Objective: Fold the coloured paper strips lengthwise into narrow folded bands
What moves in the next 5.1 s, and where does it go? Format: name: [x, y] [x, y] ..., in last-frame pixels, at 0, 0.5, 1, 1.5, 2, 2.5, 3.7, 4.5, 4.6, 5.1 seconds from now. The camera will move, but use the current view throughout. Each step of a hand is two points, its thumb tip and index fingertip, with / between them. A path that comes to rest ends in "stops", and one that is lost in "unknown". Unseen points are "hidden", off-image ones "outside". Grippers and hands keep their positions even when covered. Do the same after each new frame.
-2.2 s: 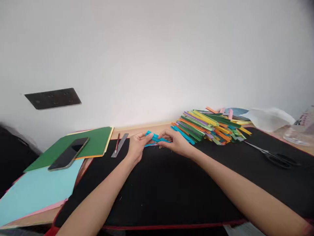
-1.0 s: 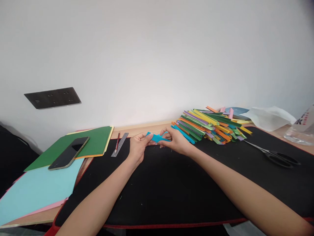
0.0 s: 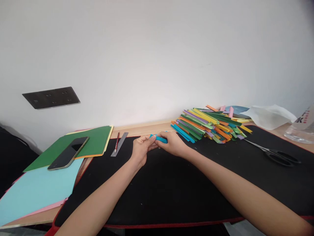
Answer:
blue paper strip, narrow folded band: [160, 139] [156, 135] [151, 131] [147, 132] [147, 132] [147, 132] [146, 133] [150, 135] [147, 134] [145, 135]
left hand: [157, 137]/[156, 139] [146, 130]/[145, 132] [141, 126]/[140, 128] [147, 129]/[150, 128] [146, 128]/[149, 131] [146, 128]/[147, 132] [152, 132]/[151, 134] [154, 135]/[153, 137] [152, 135]/[150, 140] [155, 135]/[153, 136]
right hand: [157, 142]/[158, 143] [162, 142]/[158, 134] [159, 139]/[162, 137] [161, 137]/[162, 135] [161, 134]/[164, 134] [161, 134]/[164, 135] [160, 136]/[163, 127] [156, 141]/[156, 137] stops

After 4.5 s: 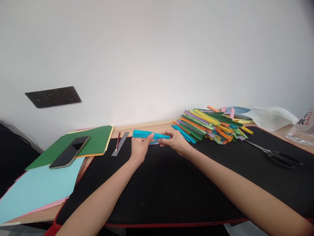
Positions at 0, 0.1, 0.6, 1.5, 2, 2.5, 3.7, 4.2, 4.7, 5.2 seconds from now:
blue paper strip, narrow folded band: [151, 135] [148, 134] [146, 135] [142, 134] [145, 134] [144, 134] [159, 135] [158, 140] [157, 143] [158, 137]
left hand: [156, 135]/[154, 137] [153, 135]/[152, 140] [156, 135]/[154, 136] [153, 133]/[152, 135] [155, 134]/[154, 135] [154, 134]/[153, 136] [149, 137]/[153, 134] [155, 140]/[157, 138] [157, 144]/[160, 145] [148, 137]/[146, 140]
right hand: [157, 141]/[158, 137] [158, 141]/[158, 136] [157, 142]/[158, 138] [160, 137]/[161, 138] [158, 140]/[160, 133] [158, 142]/[157, 140] [167, 137]/[164, 135] [164, 140]/[162, 141] [160, 144]/[160, 147] [171, 134]/[170, 138]

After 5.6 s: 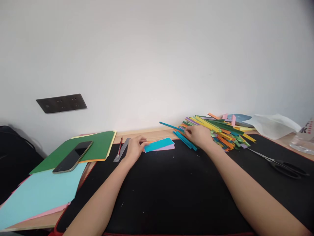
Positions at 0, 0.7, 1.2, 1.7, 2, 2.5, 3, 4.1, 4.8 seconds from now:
blue paper strip, narrow folded band: [173, 127] [180, 135] hidden hidden hidden hidden hidden hidden hidden
blue paper strip, wider: [159, 145] [162, 144] [160, 145] [160, 145] [159, 143] [154, 138] [153, 138] [160, 146] [159, 146]
left hand: [149, 142]/[147, 141] [151, 152]/[152, 142] [150, 151]/[150, 153] [149, 148]/[150, 153] [152, 146]/[152, 143] [157, 141]/[152, 134] [157, 142]/[153, 133] [156, 141]/[157, 140] [157, 141]/[157, 141]
right hand: [187, 132]/[187, 136] [177, 136]/[176, 133] [166, 147]/[165, 146] [167, 145]/[167, 148] [168, 143]/[166, 145] [163, 144]/[162, 145] [161, 148]/[163, 149] [156, 154]/[155, 154] [156, 153]/[155, 157]

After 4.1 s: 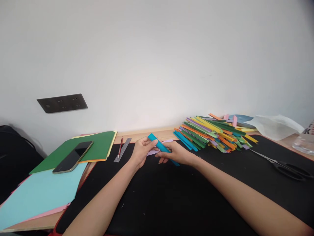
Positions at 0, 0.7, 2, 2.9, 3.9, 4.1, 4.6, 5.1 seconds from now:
blue paper strip, wider: [162, 147] [162, 149] [162, 150] [163, 150] [167, 154] [168, 157] stops
left hand: [158, 142]/[159, 140] [158, 142]/[158, 142] [158, 143]/[157, 143] [158, 143]/[157, 144] [158, 143]/[155, 147] [160, 144]/[156, 148] [160, 146]/[159, 147] [161, 147]/[158, 148]

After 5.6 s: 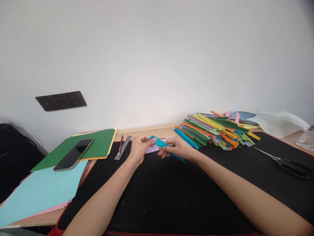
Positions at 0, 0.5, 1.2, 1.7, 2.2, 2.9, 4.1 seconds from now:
blue paper strip, wider: [164, 146] [155, 140] [155, 140] [154, 140] [154, 140] [151, 139] [150, 139]

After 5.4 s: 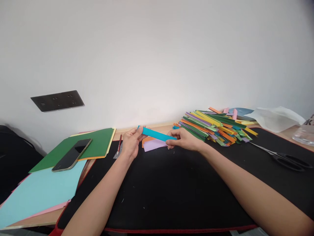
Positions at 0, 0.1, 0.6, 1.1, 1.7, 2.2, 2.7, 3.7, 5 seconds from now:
blue paper strip, wider: [157, 135] [158, 135] [160, 135] [161, 139] [165, 143] [167, 146] [166, 148] [162, 143] [162, 139]
left hand: [144, 126]/[146, 127] [144, 127]/[147, 127] [153, 133]/[154, 131] [157, 137]/[157, 135] [160, 140]/[162, 138] [160, 140]/[161, 136] [164, 143]/[165, 138] [157, 137]/[158, 140] [158, 138]/[158, 140]
right hand: [166, 144]/[168, 144] [166, 145]/[168, 144] [164, 139]/[165, 148] [162, 144]/[163, 146] [161, 139]/[165, 147] [159, 143]/[166, 147] [156, 137]/[158, 136] [156, 148]/[154, 141] [157, 145]/[160, 148]

